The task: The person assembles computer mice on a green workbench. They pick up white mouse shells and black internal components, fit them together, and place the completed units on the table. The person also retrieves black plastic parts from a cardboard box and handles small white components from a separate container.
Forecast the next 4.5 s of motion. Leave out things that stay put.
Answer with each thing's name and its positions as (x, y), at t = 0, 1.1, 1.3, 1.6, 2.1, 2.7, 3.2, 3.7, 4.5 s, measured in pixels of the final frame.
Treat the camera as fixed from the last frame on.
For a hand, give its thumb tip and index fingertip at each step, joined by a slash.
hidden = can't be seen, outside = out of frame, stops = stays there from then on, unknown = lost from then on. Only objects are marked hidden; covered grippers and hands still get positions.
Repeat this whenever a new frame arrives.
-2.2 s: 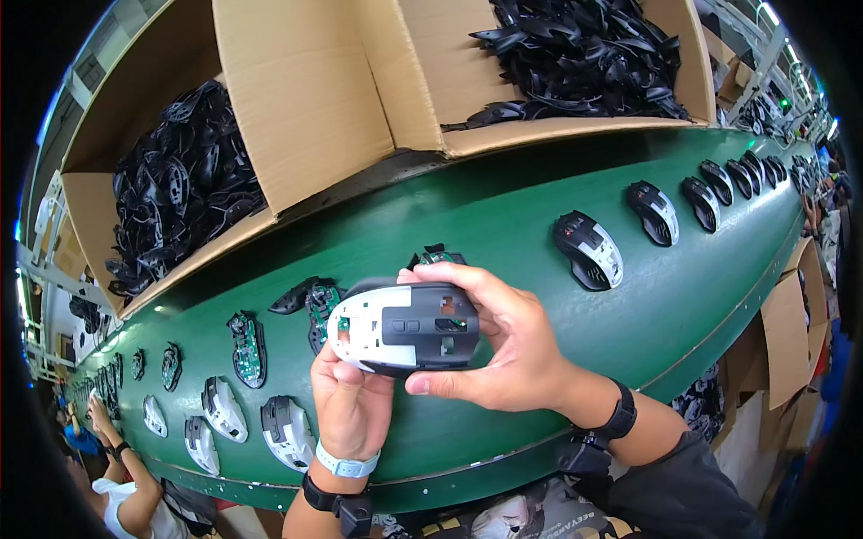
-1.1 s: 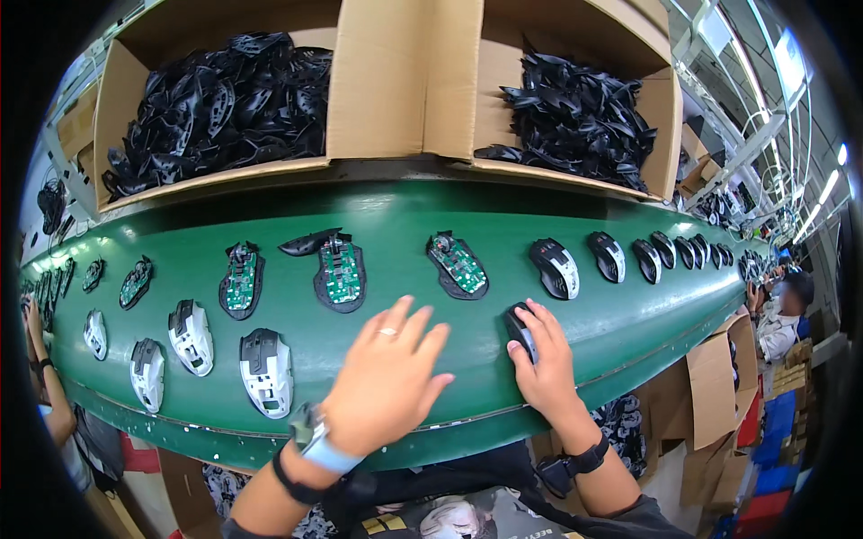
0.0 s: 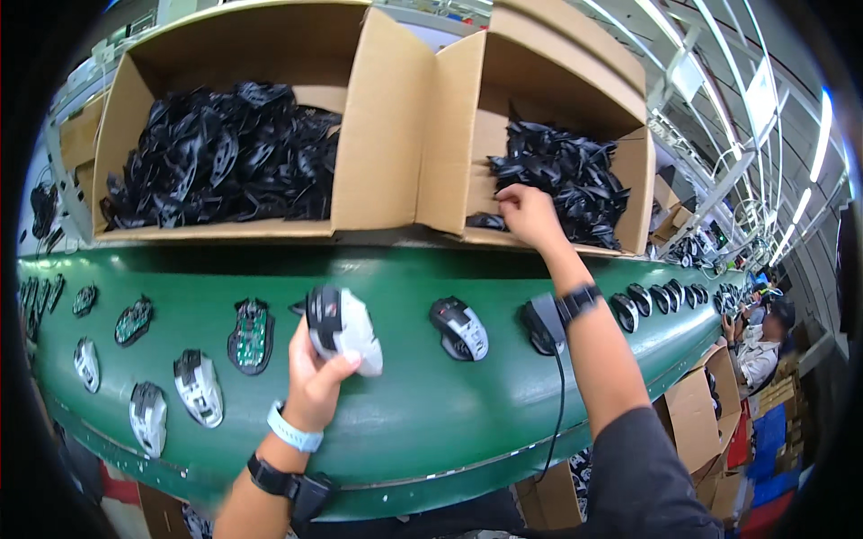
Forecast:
white and black mouse shell: (343, 330) (376, 365) (376, 364) (375, 366) (392, 358) (388, 367) (430, 405) (454, 408) (399, 342)
black side panel: (504, 197) (408, 371) (406, 367) (403, 368) hidden hidden hidden hidden hidden
black side panel: (298, 307) (298, 307) (298, 307) (298, 307) (298, 307) (298, 307) (298, 307) (342, 305) (394, 313)
left hand: (353, 357)/(346, 309) (376, 361)/(386, 359) (388, 375)/(388, 360) (411, 414)/(394, 359) (364, 392)/(343, 330) (341, 393)/(336, 356) (379, 398)/(371, 366) (357, 356)/(344, 318) (242, 489)/(219, 486)
right hand: (507, 202)/(500, 195) (400, 395)/(397, 364) (396, 387)/(393, 349) (391, 394)/(387, 341) (383, 410)/(419, 319) (388, 410)/(411, 326) (417, 419)/(414, 366) (449, 439)/(448, 402) (398, 350)/(392, 319)

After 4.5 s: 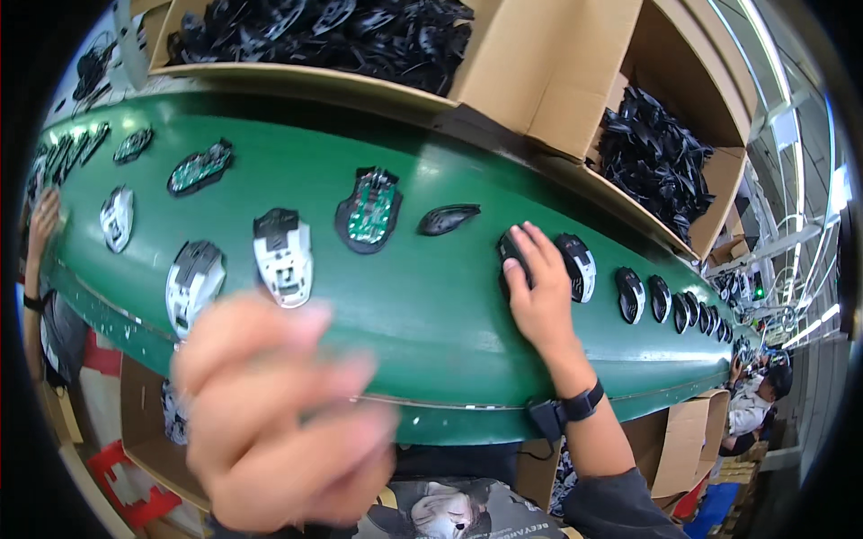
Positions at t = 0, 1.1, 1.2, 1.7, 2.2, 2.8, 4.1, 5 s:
white and black mouse shell: (514, 257) (559, 262) (580, 259) (579, 270) (563, 273) (568, 275) (560, 277) hidden
left hand: (375, 412)/(357, 413) (285, 461)/(284, 460) (285, 461)/(285, 459) (289, 464)/(289, 463) (286, 458)/(287, 458) (287, 460)/(287, 460) (274, 451)/(277, 453) (324, 458)/(324, 457)
right hand: (511, 265)/(517, 232) (553, 249)/(556, 226) (572, 243)/(576, 219) (569, 251)/(573, 228) (560, 257)/(565, 240) (565, 254)/(571, 237) (550, 271)/(559, 245) (609, 240)/(613, 224)

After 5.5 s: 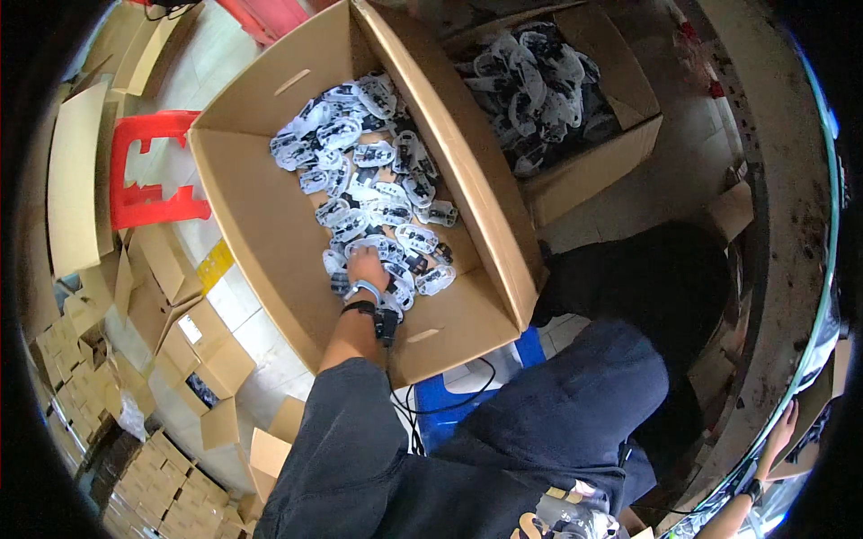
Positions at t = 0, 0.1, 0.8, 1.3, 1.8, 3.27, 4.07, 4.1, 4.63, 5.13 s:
black side panel: (787, 316) (787, 316) (787, 316) (787, 316) (787, 316) (771, 381) (761, 403) (759, 401) (754, 403) (766, 374)
white and black mouse shell: hidden hidden (351, 271) (760, 478) (769, 424) (812, 425) (804, 440) (804, 439) (803, 430) hidden
white and black mouse shell: hidden hidden (396, 266) (717, 446) (743, 448) (762, 466) stops
left hand: (380, 266)/(374, 257) (376, 262)/(372, 244) (332, 279)/(352, 259) (742, 517)/(781, 454) (770, 432)/(767, 413) unknown

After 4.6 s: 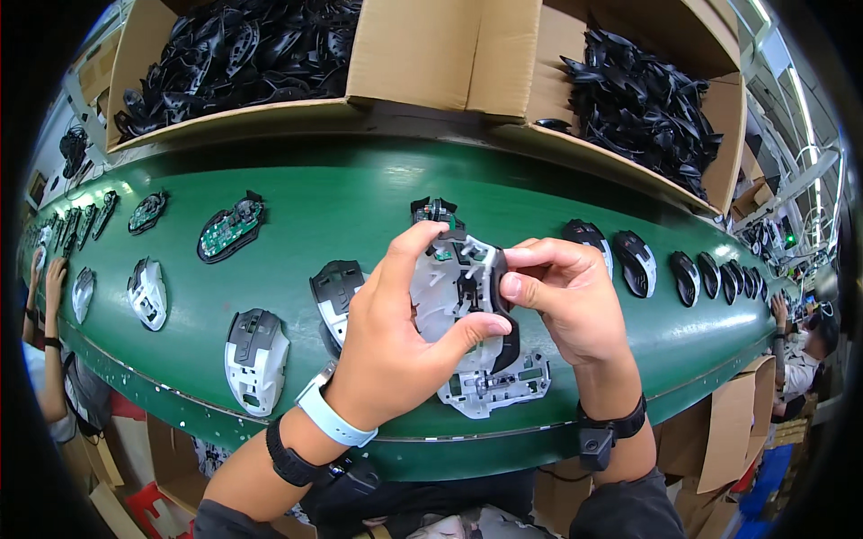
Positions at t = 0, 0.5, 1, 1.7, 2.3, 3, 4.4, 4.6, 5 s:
black side panel: (503, 307) (438, 307) (429, 310) (407, 347) (376, 317) hidden hidden hidden hidden
white and black mouse shell: (456, 294) (432, 275) (441, 288) (417, 305) (406, 286) (436, 286) (496, 294) (496, 312) (493, 276)
black side panel: hidden hidden hidden hidden (539, 131) (537, 258) hidden hidden hidden
left hand: (487, 322)/(440, 225) (432, 297)/(378, 226) (426, 315)/(400, 248) (413, 309)/(376, 240) (347, 239)/(382, 204) (391, 243)/(434, 207) (412, 329)/(404, 270) (412, 337)/(401, 291) (459, 348)/(456, 345)
right hand: (502, 287)/(497, 256) (443, 324)/(437, 253) (453, 332)/(449, 275) (476, 322)/(468, 239) (548, 137)/(540, 126) (551, 246)/(522, 206) (498, 379)/(562, 238) (501, 393)/(555, 250) (504, 310)/(521, 202)

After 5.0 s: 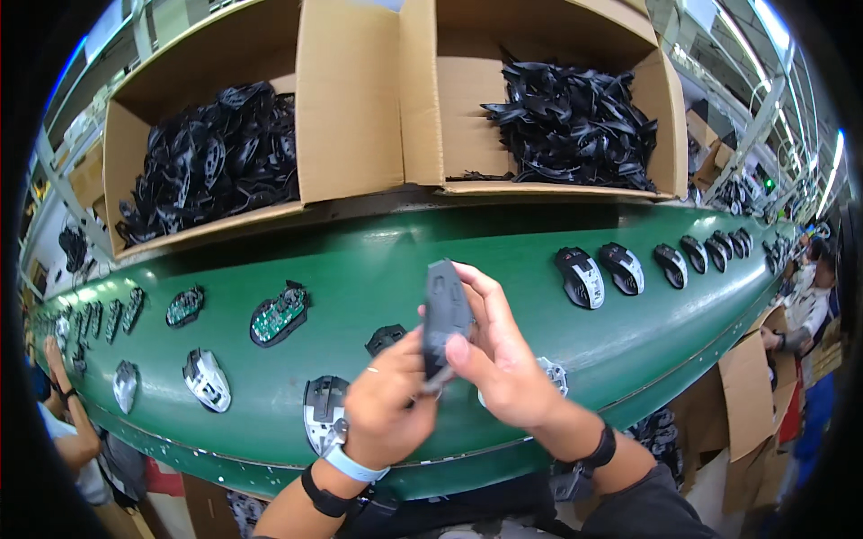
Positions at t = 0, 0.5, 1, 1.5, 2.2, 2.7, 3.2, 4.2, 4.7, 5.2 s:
white and black mouse shell: (444, 323) (442, 291) (476, 289) stops
white and black mouse shell: (550, 377) (550, 377) (550, 377) (497, 393) (411, 391) (356, 344) (355, 332) (385, 378) (387, 321) (375, 332)
black side panel: hidden hidden hidden hidden hidden (532, 168) (502, 203) (398, 376) (416, 350) (343, 383)
left hand: (434, 381)/(427, 378) (482, 408)/(481, 399) (455, 383)/(447, 381) (467, 414)/(453, 360) (389, 403)/(413, 343) (330, 359)/(320, 282) (306, 318)/(322, 272) (342, 333)/(366, 306) (362, 367)/(352, 305) (293, 375)/(295, 343)
right hand: (445, 348)/(454, 263) (454, 284)/(459, 254) (463, 289)/(475, 237) (494, 444)/(484, 363) (532, 159)/(536, 149) (541, 172)/(530, 161) (514, 196)/(486, 184) (376, 421)/(355, 331) (382, 368)/(412, 256) (351, 401)/(371, 295)

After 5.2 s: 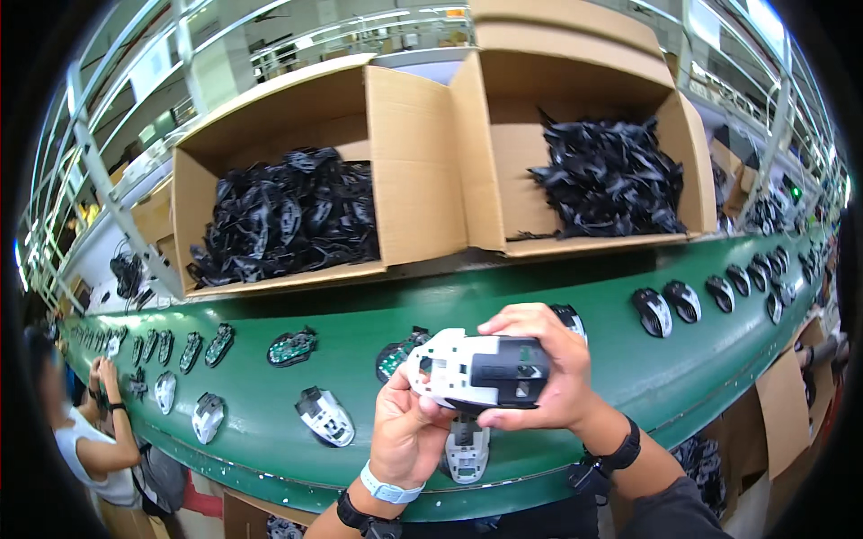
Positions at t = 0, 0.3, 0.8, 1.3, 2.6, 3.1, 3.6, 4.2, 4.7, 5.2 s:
white and black mouse shell: (477, 371) (402, 409) (300, 336) (346, 348) (391, 396) (388, 402) (415, 410) (535, 389) (486, 339) (489, 345)
black side panel: hidden hidden (359, 240) (354, 310) (433, 395) (414, 413) hidden hidden hidden hidden
mouse base with green circuit board: (398, 357) (398, 357) (398, 357) (398, 357) (398, 357) (398, 357) (398, 357) (398, 357) (465, 355) hidden
left hand: (430, 403)/(425, 379) (345, 346)/(416, 367) (275, 341)/(298, 314) (339, 349)/(312, 314) (412, 407)/(381, 352) (409, 401)/(375, 366) (393, 425)/(368, 380) (473, 392)/(439, 359) (515, 429)/(503, 400) (498, 419)/(490, 417)
right hand: (477, 418)/(498, 339) (422, 448)/(383, 379) (367, 250)/(371, 244) (385, 320)/(377, 301) (433, 383)/(427, 346) (404, 397)/(396, 358) (409, 444)/(415, 382) (534, 388)/(521, 357) (484, 341)/(483, 317) (484, 353)/(483, 323)

